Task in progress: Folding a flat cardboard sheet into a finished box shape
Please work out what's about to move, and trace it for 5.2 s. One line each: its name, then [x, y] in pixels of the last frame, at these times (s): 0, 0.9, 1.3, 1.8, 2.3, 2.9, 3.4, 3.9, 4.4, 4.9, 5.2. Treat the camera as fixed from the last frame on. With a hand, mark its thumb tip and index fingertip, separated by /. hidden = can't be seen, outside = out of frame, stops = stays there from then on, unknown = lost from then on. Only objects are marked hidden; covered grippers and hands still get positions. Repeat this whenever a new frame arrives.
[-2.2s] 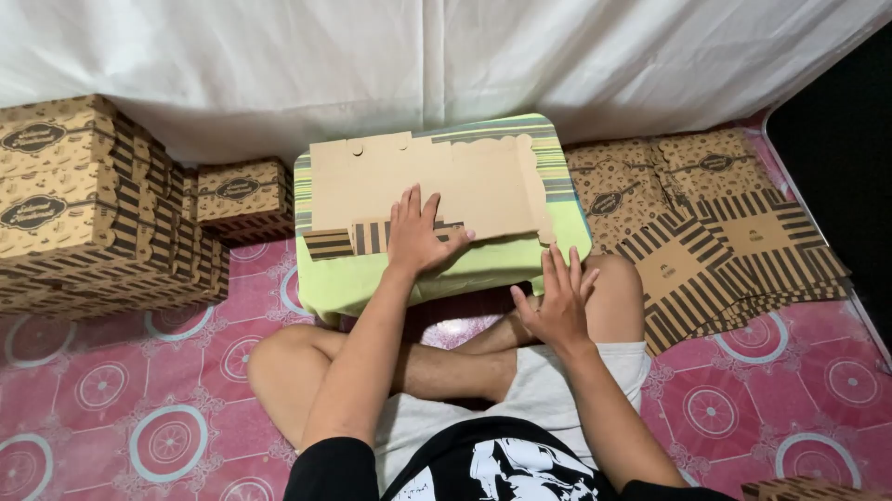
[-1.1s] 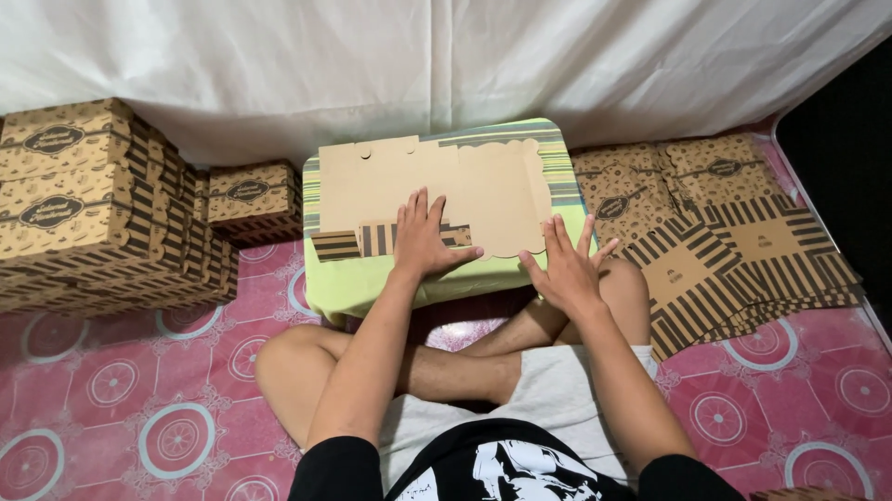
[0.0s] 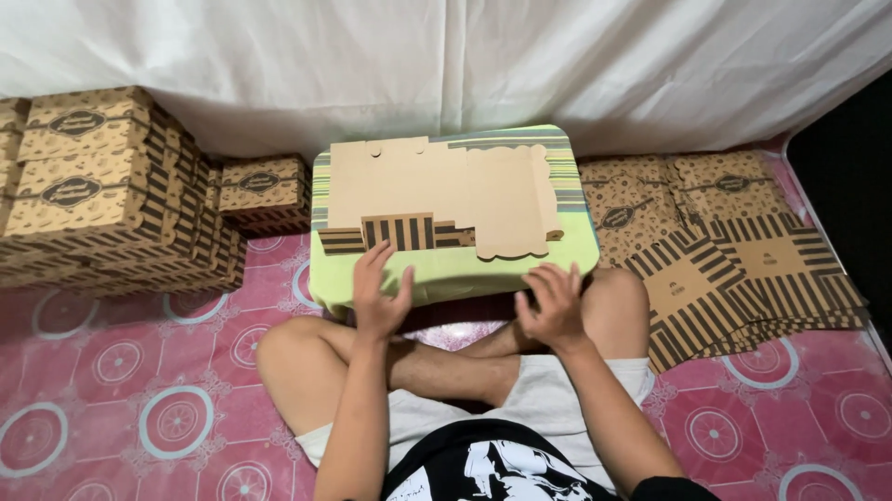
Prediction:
brown cardboard box blank with striped flaps: [442, 196] [439, 199] [439, 197] [443, 197] [476, 216] [497, 220] [467, 259] [433, 246] [431, 237] stops
left hand: [413, 266]/[394, 246] [344, 257]/[331, 245] [353, 260]/[331, 244] [349, 253]/[326, 246] [435, 336]/[441, 330] [408, 252]/[376, 230] [448, 368]/[422, 336] [487, 369]/[481, 320] [436, 304]/[428, 278] [450, 284]/[449, 279] [456, 248]/[456, 245]
right hand: [516, 291]/[521, 276] [463, 279]/[496, 239] [439, 281]/[477, 240] [482, 310]/[491, 285] [487, 312]/[494, 289] [494, 313]/[492, 313] [537, 321]/[539, 296] [544, 182]/[566, 138] [556, 292]/[554, 290] [545, 275]/[563, 252] [533, 246]/[543, 225]

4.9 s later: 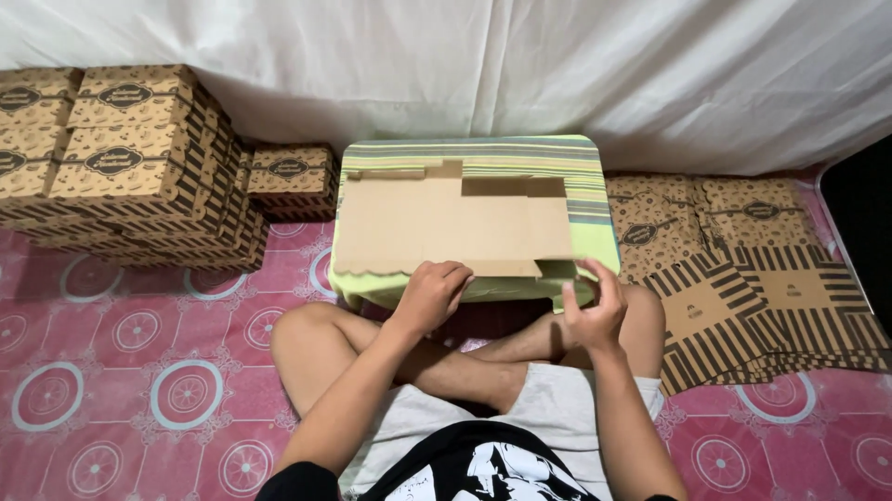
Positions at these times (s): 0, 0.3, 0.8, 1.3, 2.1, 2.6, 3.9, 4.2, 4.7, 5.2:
left hand: [472, 279]/[471, 274] [481, 245]/[481, 242] [475, 235]/[467, 220] [476, 236]/[463, 212] [474, 293]/[474, 229] [477, 243]/[469, 222] [480, 272]/[478, 240] stops
right hand: [567, 281]/[587, 260] [557, 251]/[569, 232] [531, 261]/[555, 234] [513, 254]/[557, 233] [517, 255]/[545, 230] [524, 252]/[544, 230] [525, 252]/[546, 230] [523, 250]/[550, 229] [469, 262]/[518, 234] [445, 280]/[493, 243]

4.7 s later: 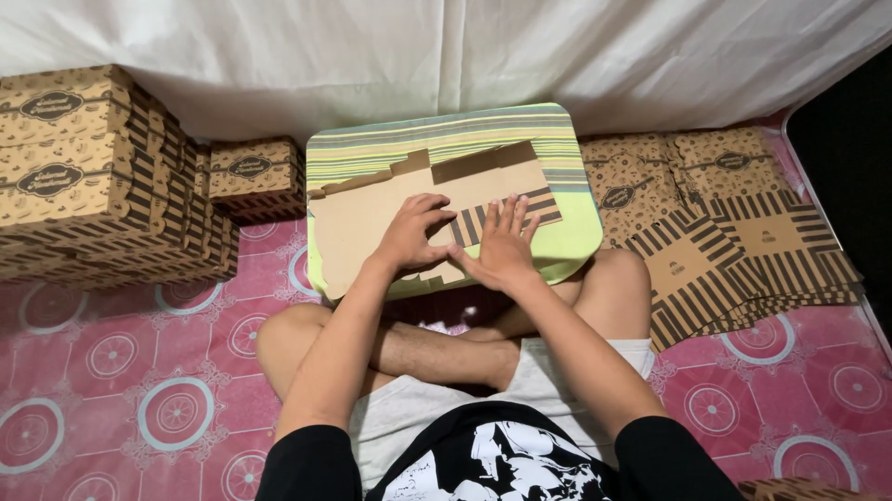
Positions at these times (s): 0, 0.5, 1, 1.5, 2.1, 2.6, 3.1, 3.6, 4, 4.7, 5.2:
left hand: [456, 252]/[454, 215] [460, 255]/[453, 213] [445, 244]/[452, 215] [452, 234]/[453, 216] [451, 232]/[452, 216] [448, 227]/[449, 214] [442, 216]/[441, 208] stops
right hand: [448, 242]/[495, 207] [425, 262]/[470, 219] [417, 277]/[442, 237] [518, 219]/[568, 189] [471, 223]/[528, 192] [448, 232]/[505, 195] [431, 246]/[482, 203] [421, 256]/[465, 213] [443, 299]/[428, 258] [482, 210]/[534, 180] [455, 228]/[505, 193]

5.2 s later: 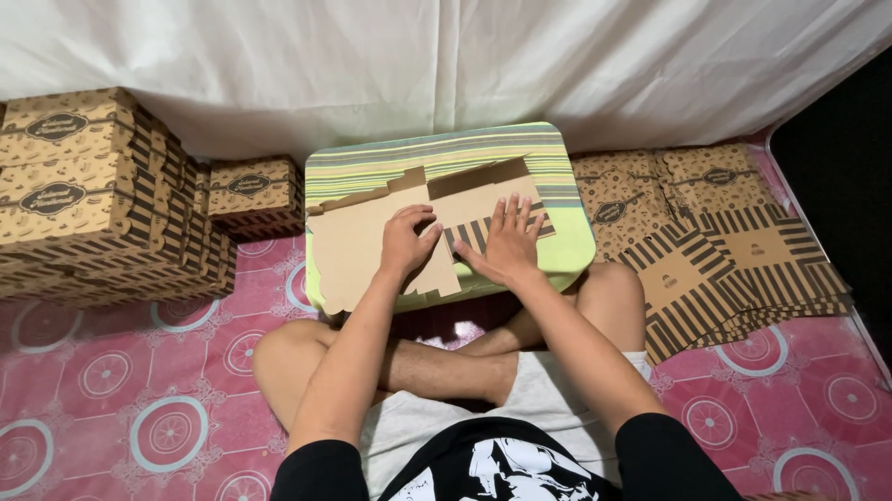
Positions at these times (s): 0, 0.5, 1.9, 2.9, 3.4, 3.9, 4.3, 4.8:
right hand: [453, 240]/[501, 205] [419, 264]/[460, 222] [447, 248]/[492, 207] [519, 218]/[569, 186] [459, 240]/[509, 203] [419, 279]/[457, 231] [440, 316]/[444, 284] [489, 244]/[509, 218]

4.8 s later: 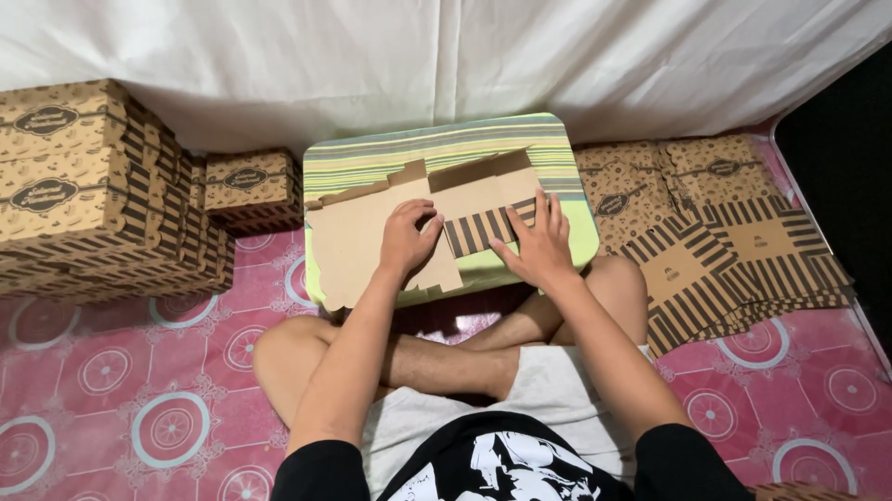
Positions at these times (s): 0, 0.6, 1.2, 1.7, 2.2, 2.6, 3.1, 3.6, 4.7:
brown cardboard box blank with striped flaps: [428, 223] [429, 222] [456, 210] [477, 203] stops
left hand: [441, 217]/[436, 215] [432, 217]/[430, 208] [400, 289]/[405, 275] [441, 258]/[422, 226] [444, 255]/[425, 224] [449, 246]/[422, 223] [447, 244]/[419, 214] [449, 243]/[420, 214] unknown
right hand: [489, 239]/[509, 212] [498, 224]/[527, 185] [559, 188]/[589, 162] [488, 304]/[492, 285] [456, 288]/[468, 243] [432, 287]/[462, 233] [427, 288]/[459, 236] [422, 292]/[456, 241] [427, 295]/[463, 243]

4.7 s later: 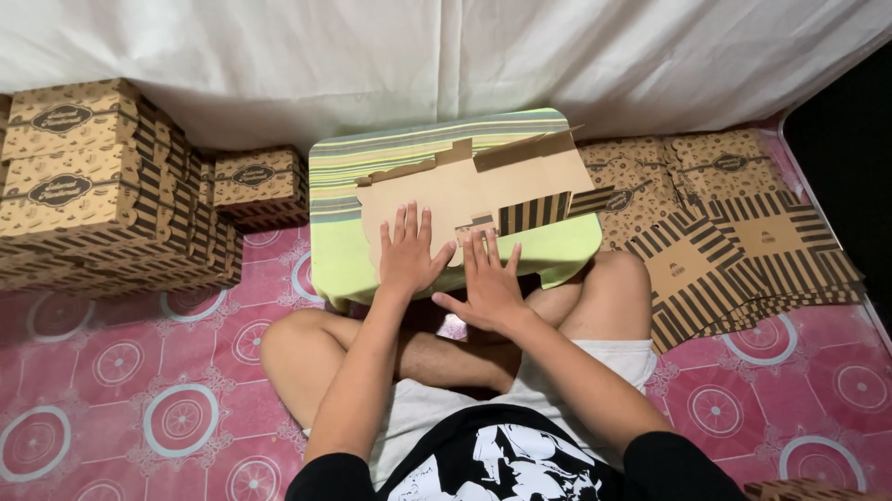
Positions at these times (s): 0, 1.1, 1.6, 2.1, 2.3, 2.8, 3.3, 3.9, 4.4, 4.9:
right hand: [432, 295]/[467, 243] [431, 298]/[466, 246] [432, 290]/[467, 247] [439, 292]/[471, 246] [434, 271]/[469, 229] [427, 275]/[463, 232] [429, 270]/[462, 229] [430, 280]/[465, 236] [431, 278]/[465, 235] unknown

